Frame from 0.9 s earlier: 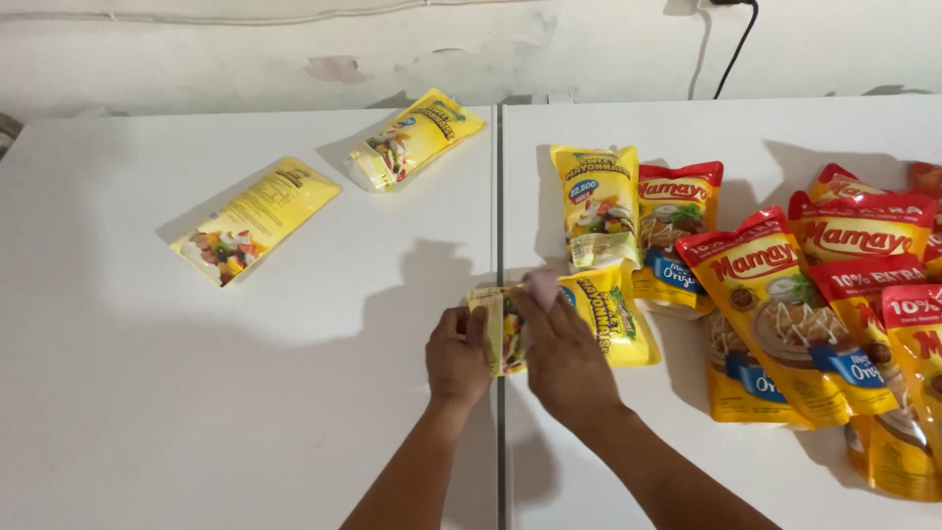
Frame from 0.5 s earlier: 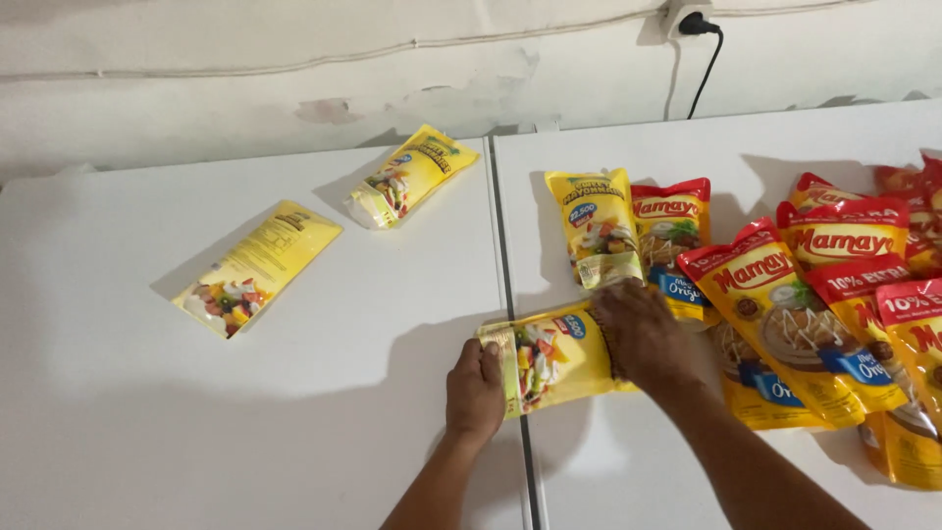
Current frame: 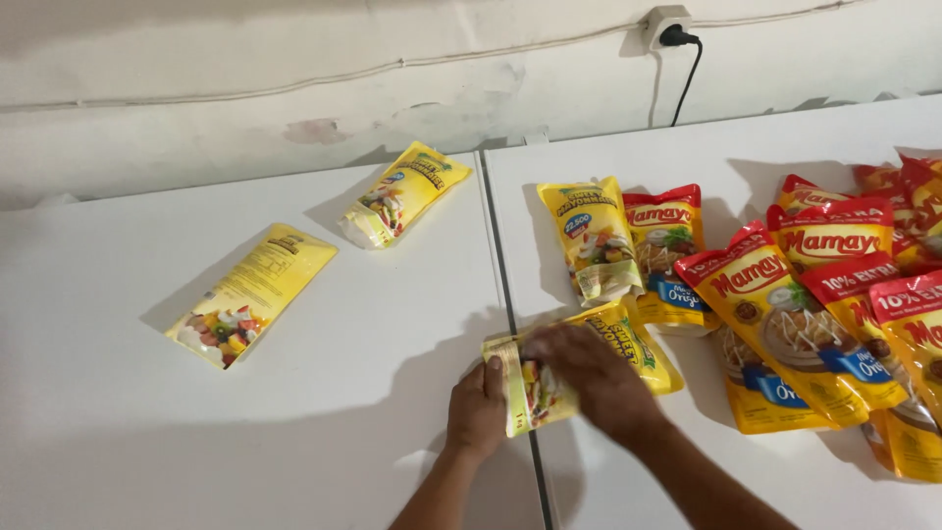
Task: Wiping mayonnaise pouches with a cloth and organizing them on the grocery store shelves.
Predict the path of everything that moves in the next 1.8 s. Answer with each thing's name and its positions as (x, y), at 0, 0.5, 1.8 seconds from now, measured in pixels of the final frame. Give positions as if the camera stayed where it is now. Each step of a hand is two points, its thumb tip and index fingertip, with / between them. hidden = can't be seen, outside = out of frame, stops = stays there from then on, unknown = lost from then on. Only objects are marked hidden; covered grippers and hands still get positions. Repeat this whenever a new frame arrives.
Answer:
small pinkish cloth: (534, 347) (523, 345) (649, 273)
right hand: (573, 372)/(547, 340) (563, 384)/(527, 356) (641, 292)/(648, 278)

